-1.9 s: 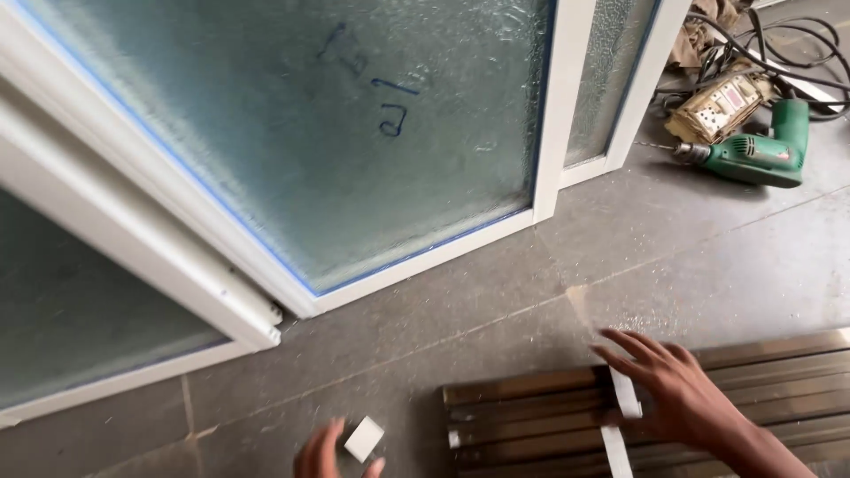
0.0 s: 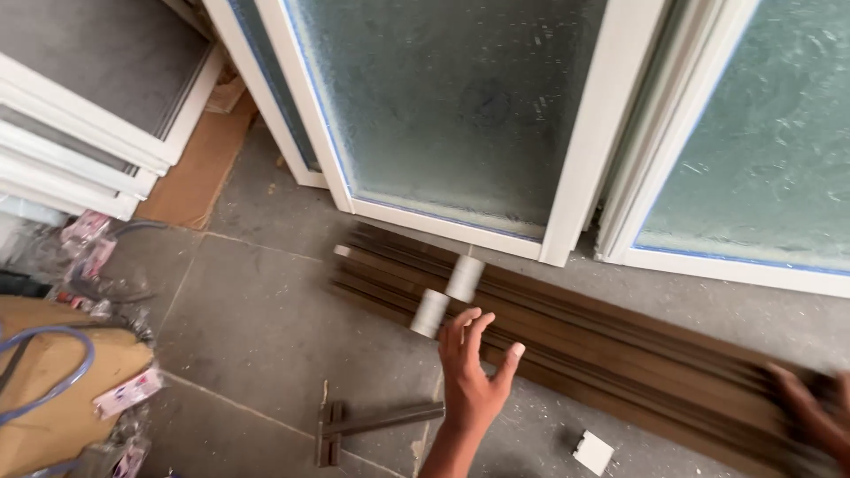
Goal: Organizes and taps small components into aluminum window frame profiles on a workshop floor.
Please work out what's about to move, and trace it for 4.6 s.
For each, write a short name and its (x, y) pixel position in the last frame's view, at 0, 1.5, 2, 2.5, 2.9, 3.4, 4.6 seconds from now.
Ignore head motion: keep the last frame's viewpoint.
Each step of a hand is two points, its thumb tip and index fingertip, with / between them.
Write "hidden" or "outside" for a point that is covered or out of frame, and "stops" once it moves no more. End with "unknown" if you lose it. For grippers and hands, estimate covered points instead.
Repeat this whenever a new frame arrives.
long taped bundle of brown aluminum profiles: (571, 372) (572, 329) stops
short taped bundle of brown aluminum profiles: (584, 323) (518, 281) stops
short taped bundle of brown aluminum profiles: outside outside outside (592, 446) (477, 277) (484, 250) (679, 284)
left hand: (518, 347)/(486, 317) (593, 384)/(599, 353) outside (362, 334)/(380, 296) (444, 329)/(434, 272) (488, 320)/(458, 253) (662, 403)/(659, 366)
right hand: (722, 431)/(690, 338) outside outside unknown

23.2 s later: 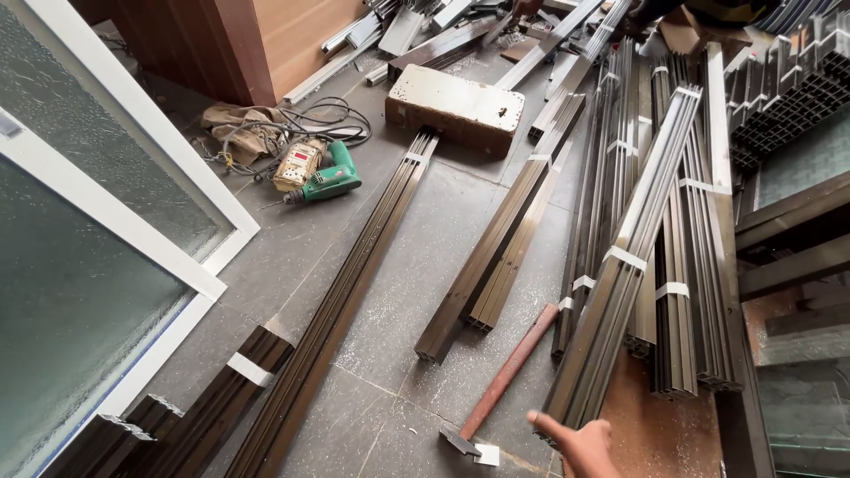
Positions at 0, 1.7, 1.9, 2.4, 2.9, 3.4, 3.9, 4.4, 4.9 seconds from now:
bronze profile bundle with ragged tape: (343, 303) hidden (311, 379) (271, 414) (297, 363) (317, 341) (270, 366) (258, 401) (221, 443)
bronze profile bundle with smooth tape: (627, 259) (365, 376) (354, 380) (329, 406) (314, 404) (304, 431) outside outside outside
right hand: (535, 416)/(591, 430) (339, 438)/(347, 430) (320, 459)/(335, 451) (328, 472)/(345, 442) outside/(327, 443) outside/(323, 459) outside/(319, 461) outside outside

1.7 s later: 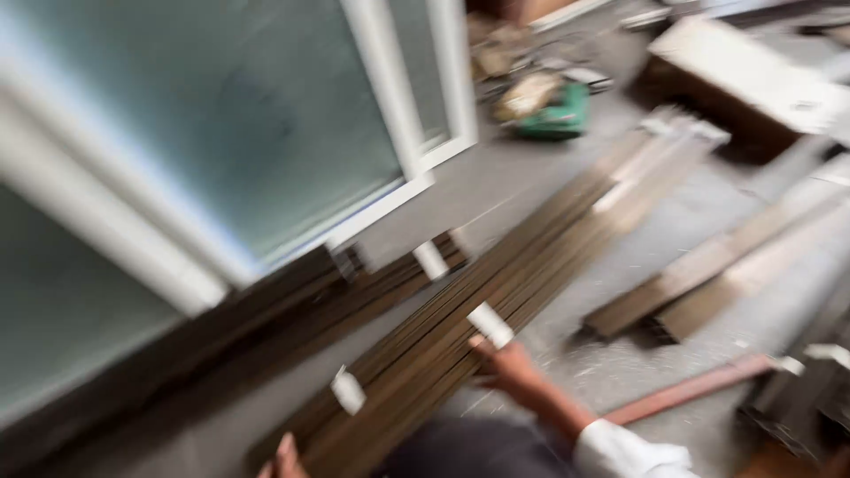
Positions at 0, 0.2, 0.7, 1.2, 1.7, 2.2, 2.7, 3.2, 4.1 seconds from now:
bronze profile bundle with ragged tape: hidden (468, 283) (426, 293) (463, 264) (485, 254) (450, 254) (433, 277) (395, 294) (433, 291)
bronze profile bundle with smooth tape: (511, 305) (498, 303) (466, 313) (474, 305) (477, 321) (440, 337) (346, 411) stops
small white square plastic piece: hidden hidden hidden hidden hidden (305, 398) (304, 410) (303, 422) (468, 404)
right hand: (473, 343)/(476, 340) (448, 349)/(455, 350) (447, 363)/(464, 348) (472, 391)/(459, 341) (475, 403)/(454, 351) (484, 412)/(450, 350) (456, 415)/(436, 360) (323, 454)/(311, 431) outside

